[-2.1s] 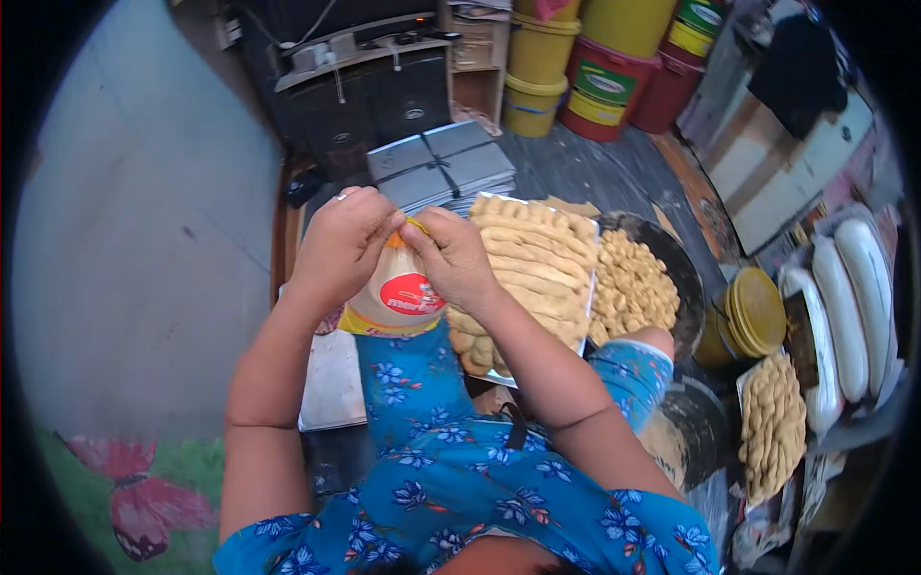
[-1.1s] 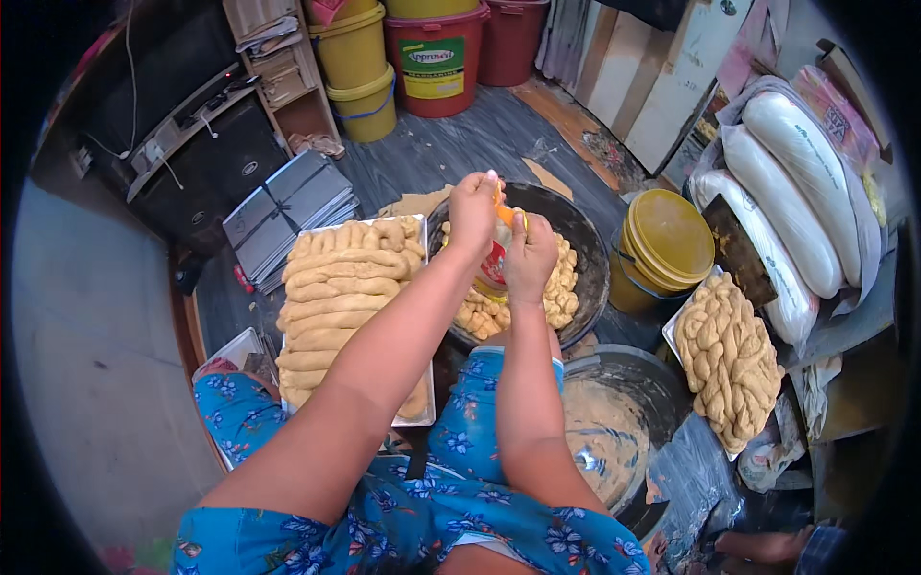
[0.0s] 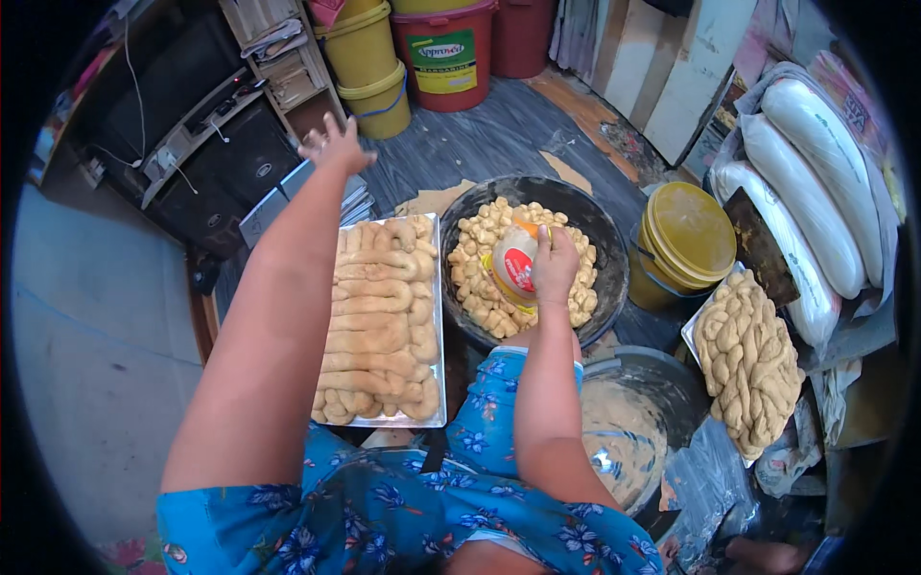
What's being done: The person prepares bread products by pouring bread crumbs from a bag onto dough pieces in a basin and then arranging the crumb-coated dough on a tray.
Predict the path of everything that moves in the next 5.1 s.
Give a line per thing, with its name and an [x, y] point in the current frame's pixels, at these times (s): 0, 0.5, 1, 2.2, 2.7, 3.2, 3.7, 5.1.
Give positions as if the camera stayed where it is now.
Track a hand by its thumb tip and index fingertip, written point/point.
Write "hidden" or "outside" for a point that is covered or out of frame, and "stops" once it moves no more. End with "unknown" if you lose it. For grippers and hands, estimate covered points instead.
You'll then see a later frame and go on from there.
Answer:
yellow bread crumbs bag: [517, 263] [516, 282] [556, 310] [657, 182] [638, 198] [619, 210] [589, 156] [606, 212]
small yellow plastic scrap: [373, 180] [297, 237] stops
left hand: [373, 147]/[351, 121] [483, 317]/[476, 221] [534, 356]/[530, 287] [494, 199]/[492, 174] [578, 162]/[602, 98] [575, 175]/[567, 164] [549, 102]/[549, 95] [586, 281]/[591, 265]
right hand: [542, 225]/[544, 231] [574, 240]/[563, 240] [588, 324]/[602, 273] [641, 223]/[683, 208] [630, 246]/[676, 228] [622, 252]/[658, 223] [581, 193]/[618, 174] [640, 227]/[640, 221]

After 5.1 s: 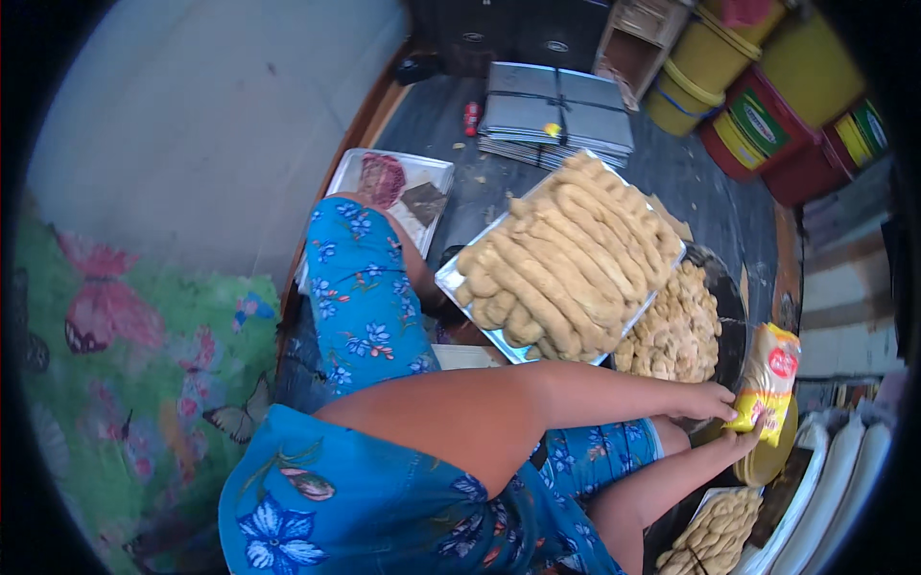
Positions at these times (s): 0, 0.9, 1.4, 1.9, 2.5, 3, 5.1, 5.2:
yellow bread crumbs bag: [767, 382] [808, 405] [799, 422] [781, 395] [774, 325] [733, 382] [780, 419] [786, 400]
left hand: [733, 418]/[736, 406] [733, 383]/[729, 382] [731, 388]/[731, 376] [704, 399]/[701, 398] [703, 365]/[695, 364] [712, 358]/[766, 330] [780, 372]/[788, 371] [795, 349]/[802, 347]
right hand: [763, 409]/[763, 402] [783, 431]/[794, 401] [777, 446]/[784, 436] [765, 413]/[781, 418] [770, 344]/[782, 349] [733, 400]/[750, 390] [774, 427]/[786, 436] [776, 413]/[791, 425]

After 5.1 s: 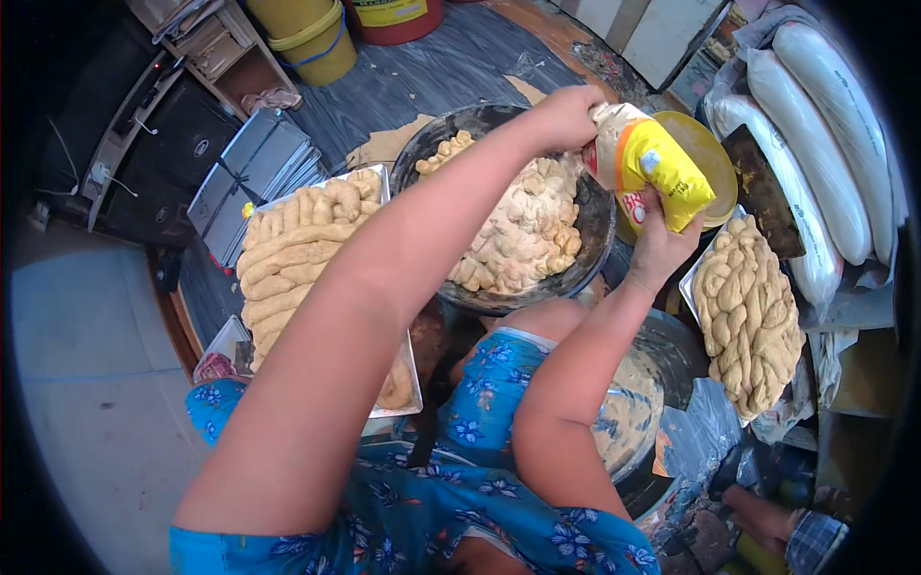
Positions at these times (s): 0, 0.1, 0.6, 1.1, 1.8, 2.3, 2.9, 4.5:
yellow bread crumbs bag: [645, 162] [625, 142] [518, 98] [531, 164] [634, 193] [650, 165] [560, 143] [177, 488]
left hand: [587, 128]/[598, 113] [569, 92]/[578, 79] [470, 56]/[472, 46] [467, 141]/[469, 129] [578, 167]/[582, 157] [533, 68]/[534, 36] [518, 23]/[499, 56] [154, 493]/[162, 482]
right hand: [643, 182]/[672, 170] [627, 169]/[662, 156] [521, 130]/[552, 106] [553, 178]/[565, 143] [649, 213]/[673, 189] [678, 205]/[676, 176] [585, 164]/[561, 146] [242, 440]/[245, 445]

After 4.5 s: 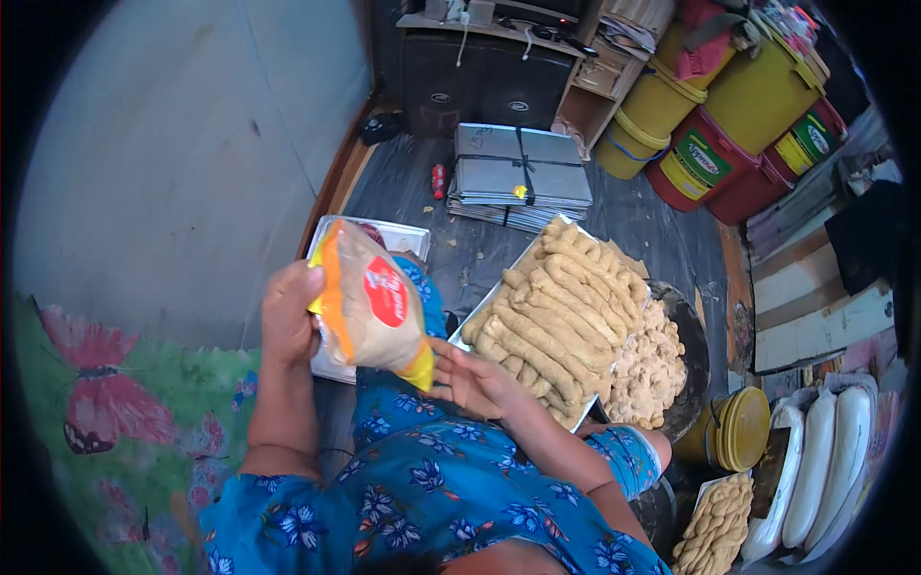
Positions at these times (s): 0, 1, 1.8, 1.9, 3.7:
yellow bread crumbs bag: [371, 305] [285, 323] [280, 275] stops
left hand: [311, 265]/[333, 271] [266, 296]/[263, 306] [265, 256]/[261, 261] [264, 257]/[260, 262] [464, 284]/[460, 273]
right hand: [458, 343]/[420, 339] [421, 355]/[395, 351] [425, 347]/[402, 341] [424, 347]/[400, 342] [652, 410]/[646, 386]

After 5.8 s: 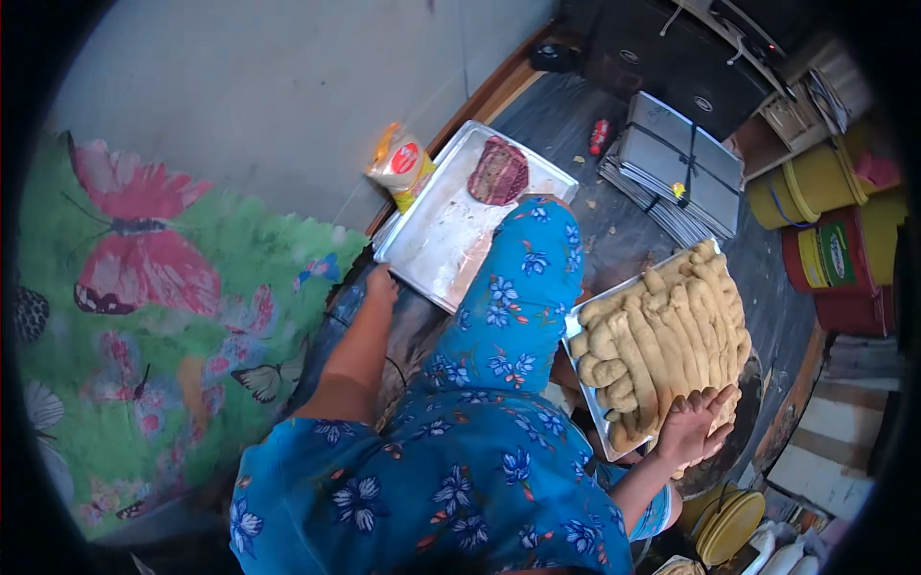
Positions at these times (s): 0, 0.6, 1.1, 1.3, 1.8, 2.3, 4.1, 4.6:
left hand: [388, 254]/[392, 257] [401, 265]/[403, 276] [403, 265]/[402, 278] [393, 270]/[379, 268] [406, 273]/[374, 254] [406, 276]/[391, 252] [634, 208]/[627, 193] [589, 255]/[601, 227]
right hand: [731, 425]/[731, 381] [726, 417]/[723, 375] [729, 419]/[727, 379] [723, 411]/[720, 367] [714, 411]/[710, 366] [713, 415]/[708, 372] [715, 450]/[719, 408] [679, 416]/[686, 414]

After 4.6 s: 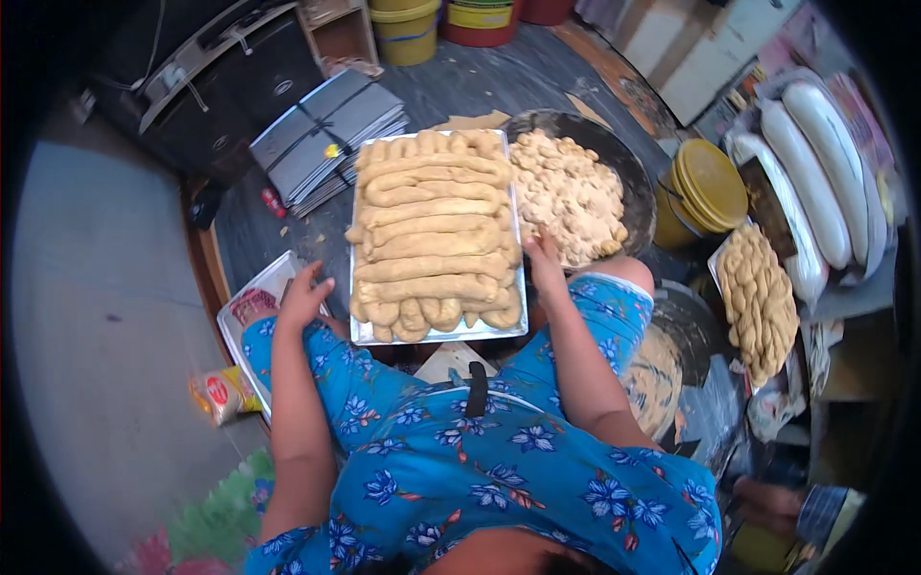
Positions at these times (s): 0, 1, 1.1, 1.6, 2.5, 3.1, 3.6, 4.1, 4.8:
left hand: [328, 281]/[313, 257] [346, 288]/[334, 266] [345, 288]/[334, 266] [344, 289]/[334, 266] [353, 279]/[344, 270] [354, 289]/[346, 274] [352, 289]/[345, 274] [350, 290]/[345, 275] [339, 260]/[336, 253]

